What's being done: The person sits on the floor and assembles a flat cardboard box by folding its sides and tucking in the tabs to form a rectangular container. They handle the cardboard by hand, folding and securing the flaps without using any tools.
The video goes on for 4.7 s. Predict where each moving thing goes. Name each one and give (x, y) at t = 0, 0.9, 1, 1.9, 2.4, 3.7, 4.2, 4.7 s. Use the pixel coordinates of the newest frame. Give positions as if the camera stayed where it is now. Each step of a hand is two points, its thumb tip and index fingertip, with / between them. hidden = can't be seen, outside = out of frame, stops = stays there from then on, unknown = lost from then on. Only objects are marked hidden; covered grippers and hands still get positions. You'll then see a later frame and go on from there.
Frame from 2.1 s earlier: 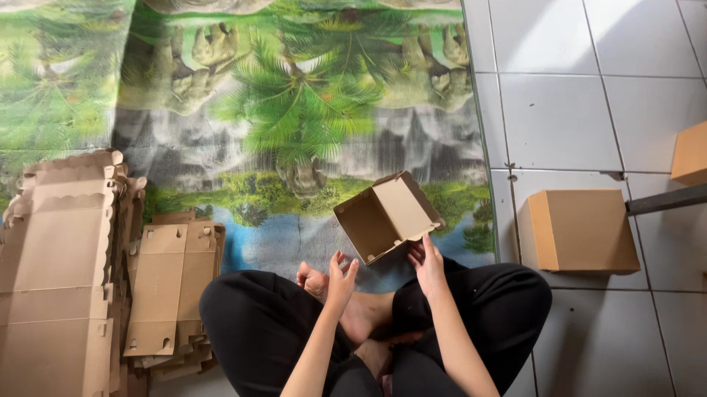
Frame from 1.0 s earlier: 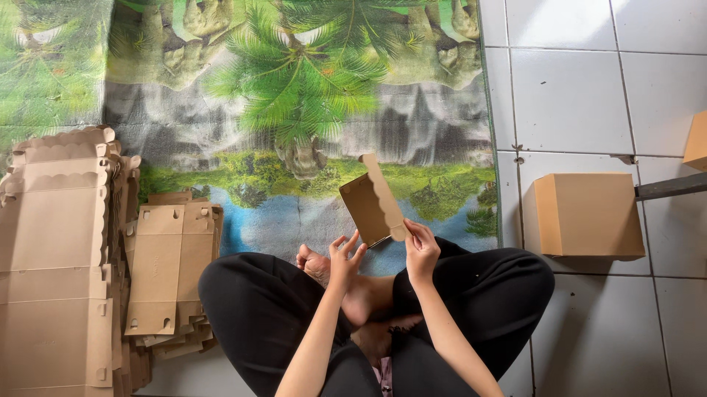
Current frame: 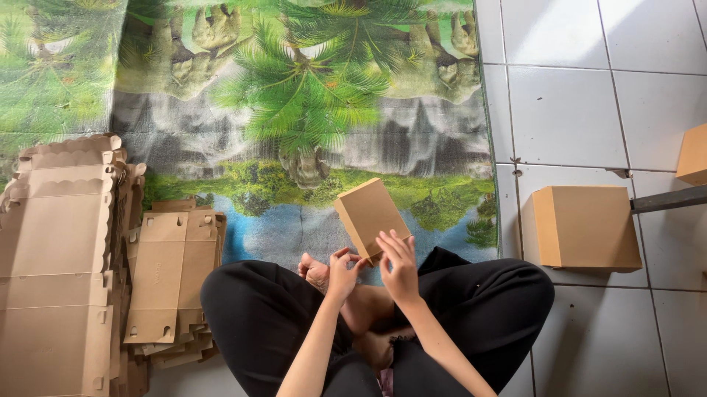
small brown cardboard box with scalloped lid: (372, 218) (383, 216) (386, 222) (385, 222) (390, 225) (388, 242) (386, 243) (386, 252)
left hand: (366, 260)/(361, 260) (360, 263)/(350, 246) (358, 262)/(349, 246) (353, 232)/(346, 228) (355, 247)/(353, 247) (374, 281)/(365, 275) (372, 267)/(371, 263) (382, 269)/(375, 268)
right hand: (386, 253)/(376, 240) (395, 248)/(375, 228) (402, 252)/(380, 233) (377, 249)/(373, 222) (399, 252)/(378, 228) (384, 272)/(383, 274) (389, 268)/(392, 270) (390, 263)/(391, 264)

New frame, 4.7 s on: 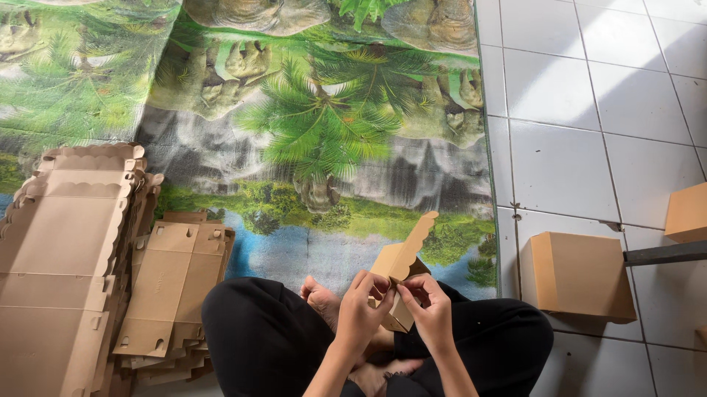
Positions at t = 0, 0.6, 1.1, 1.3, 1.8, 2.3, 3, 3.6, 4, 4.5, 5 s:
small brown cardboard box with scalloped lid: (398, 276) (386, 279) (373, 276) (380, 279) (383, 278) (379, 268) (374, 275) stops
left hand: (392, 292)/(387, 291) (392, 291)/(391, 289) (390, 296)/(385, 299) (387, 296)/(383, 300) (397, 296)/(395, 288) (386, 287)/(386, 288) (373, 291)/(369, 296) (371, 289)/(368, 290) (374, 288)/(367, 285) (367, 286)/(368, 288) (365, 286)/(366, 288)
right hand: (401, 287)/(401, 289) (404, 294)/(403, 295) (400, 296)/(400, 295) (399, 301)/(400, 300) (407, 290)/(403, 290) (398, 285)/(399, 281) (381, 288)/(381, 282) (378, 282)/(374, 283) (380, 275)/(377, 277) (385, 282)/(384, 281) (380, 284)/(380, 281)

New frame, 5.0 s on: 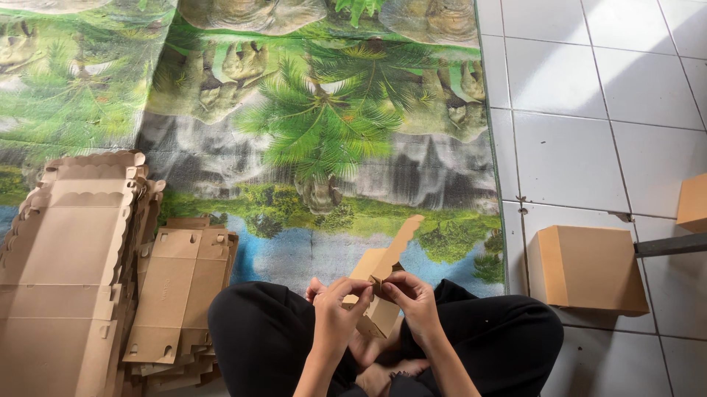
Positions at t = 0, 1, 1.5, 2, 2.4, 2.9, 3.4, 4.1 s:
small brown cardboard box with scalloped lid: (378, 282) (377, 276) (381, 270) (387, 277) (375, 261) (390, 298) (371, 283) (385, 311)
left hand: (369, 290)/(371, 292) (372, 276)/(375, 277) (387, 284)/(388, 281) (397, 289)/(394, 285) (390, 288)/(388, 288) (393, 293)/(394, 296) (399, 300)/(375, 270) (392, 294)/(392, 267)
right hand: (385, 287)/(384, 284) (387, 283)/(385, 276) (402, 285)/(400, 281) (406, 286)/(406, 279) (399, 291)/(399, 288) (409, 290)/(406, 286) (398, 289)/(398, 291) (388, 293)/(382, 282)

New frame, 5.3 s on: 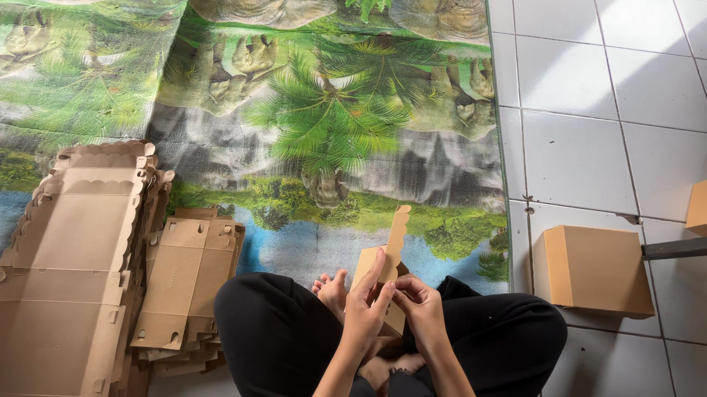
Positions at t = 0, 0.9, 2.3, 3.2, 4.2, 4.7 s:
small brown cardboard box with scalloped lid: (381, 285) (385, 288) (397, 287) (417, 272) (407, 269) (403, 274)
left hand: (392, 285)/(381, 252) (389, 282)/(381, 252) (367, 260)/(368, 245) (414, 260)/(417, 265) (420, 274)/(419, 277) (420, 277)/(412, 287)
right hand: (388, 289)/(388, 289) (385, 289)/(385, 289) (442, 241)/(458, 228) (426, 271)/(426, 264) (431, 273)/(436, 266) (428, 275)/(431, 271)

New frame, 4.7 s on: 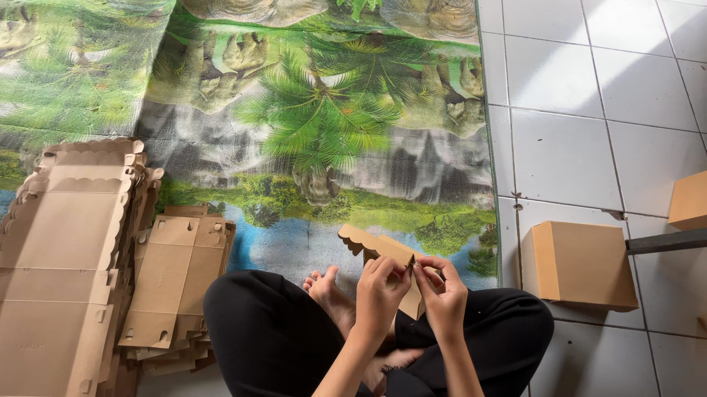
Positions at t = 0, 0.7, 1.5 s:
small brown cardboard box with scalloped lid: (392, 268) (381, 260) (381, 258)
left hand: (409, 271)/(400, 280) (405, 269)/(404, 267) (411, 268)/(410, 269)

